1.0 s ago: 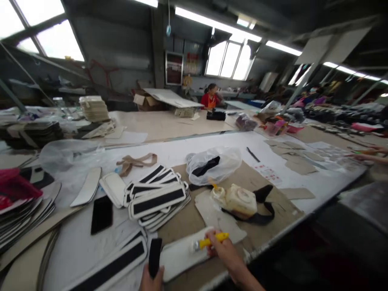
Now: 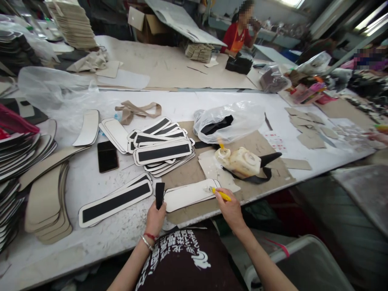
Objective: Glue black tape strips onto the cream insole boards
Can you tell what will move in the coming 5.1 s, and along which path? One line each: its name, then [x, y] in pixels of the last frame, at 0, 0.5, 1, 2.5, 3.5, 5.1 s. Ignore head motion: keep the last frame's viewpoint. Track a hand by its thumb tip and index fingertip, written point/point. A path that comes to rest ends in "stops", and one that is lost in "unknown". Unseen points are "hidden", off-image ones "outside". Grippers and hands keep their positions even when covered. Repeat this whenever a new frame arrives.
yellow glue brush: [221, 194] [211, 205] [190, 211] [192, 211] [245, 198] [251, 193]
black tape strip: [159, 195] [160, 196] [160, 197] [163, 196] hidden [243, 202]
right hand: [217, 192]/[216, 191] [209, 203]/[205, 197] [187, 211]/[184, 209] [191, 212]/[186, 210] [238, 192]/[232, 191] [242, 189]/[238, 192]

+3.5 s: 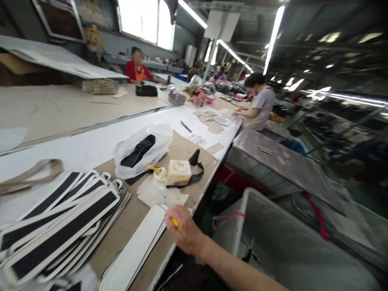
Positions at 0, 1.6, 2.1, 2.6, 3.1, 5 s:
yellow glue brush: [175, 221] [181, 210] [128, 264] [117, 271] [113, 274] hidden
black tape strip: hidden [178, 224] [135, 270] [134, 269] [134, 265] hidden
right hand: [166, 221]/[162, 225] [172, 212]/[173, 216] [123, 271]/[131, 265] [116, 277]/[122, 269] [115, 272]/[120, 268] unknown

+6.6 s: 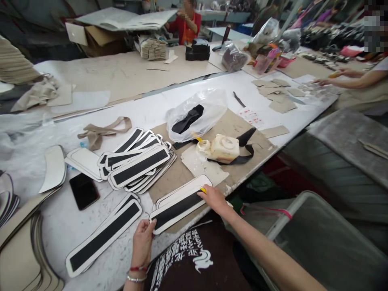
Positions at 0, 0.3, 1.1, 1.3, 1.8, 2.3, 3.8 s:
yellow glue brush: [204, 191] [204, 191] [204, 191] [204, 191] [215, 191] [214, 192] [214, 186]
right hand: [200, 194]/[204, 193] [199, 194]/[203, 193] [199, 193]/[203, 194] [199, 193]/[204, 193] [209, 188]/[210, 193] [206, 191]/[208, 196] [205, 186]/[209, 189]

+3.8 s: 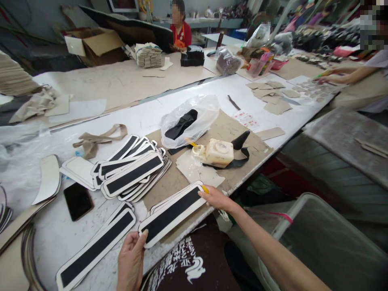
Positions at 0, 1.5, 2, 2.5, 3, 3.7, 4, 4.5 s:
yellow glue brush: [207, 192] [202, 197] [201, 199] [201, 199] [202, 202] [199, 204] [197, 202] [191, 199]
black tape strip: [173, 214] [168, 213] [164, 216] [161, 217] [161, 218] [161, 218] [157, 217] [154, 214]
cream insole board: [173, 215] [168, 214] [165, 217] [161, 217] [161, 218] [161, 218] [157, 218] [155, 215]
left hand: [147, 233]/[140, 241] [131, 240]/[138, 227] [136, 237]/[136, 229] [133, 236]/[130, 229] [133, 236]/[133, 225] [132, 236]/[131, 228] [124, 237]/[130, 228] [121, 240]/[124, 228]
right hand: [198, 193]/[202, 195] [189, 189]/[194, 192] [187, 192]/[192, 194] [185, 193]/[191, 194] [189, 194]/[193, 196] [187, 191]/[190, 195] [182, 192]/[188, 194] [177, 188]/[183, 191]

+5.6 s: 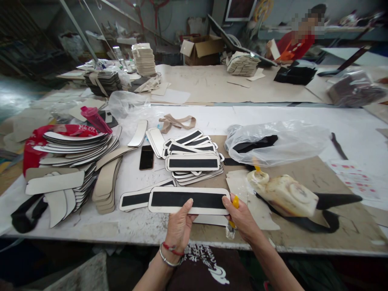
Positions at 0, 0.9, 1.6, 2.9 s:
yellow glue brush: [233, 216] [239, 218] [243, 218] [244, 197]
black tape strip: [189, 200] [193, 202] [192, 204] [195, 162]
cream insole board: [189, 200] [193, 203] [192, 205] [195, 163]
left hand: [192, 200]/[185, 190] [171, 201]/[170, 198] [171, 203]/[169, 197] [172, 158]/[173, 156]
right hand: [223, 197]/[224, 204] [227, 199]/[230, 206] [229, 202]/[232, 208] [241, 174]/[236, 180]

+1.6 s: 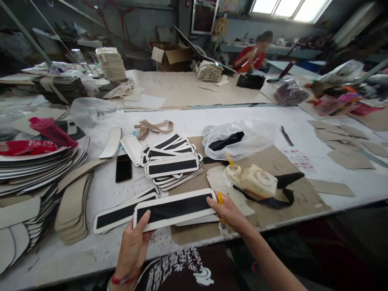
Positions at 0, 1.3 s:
yellow glue brush: [221, 211] [221, 191]
black tape strip: [175, 209] [174, 166]
cream insole board: [175, 209] [174, 166]
left hand: [152, 212]/[150, 207] [150, 165]/[151, 163]
right hand: [208, 199]/[212, 204] [217, 171]/[214, 177]

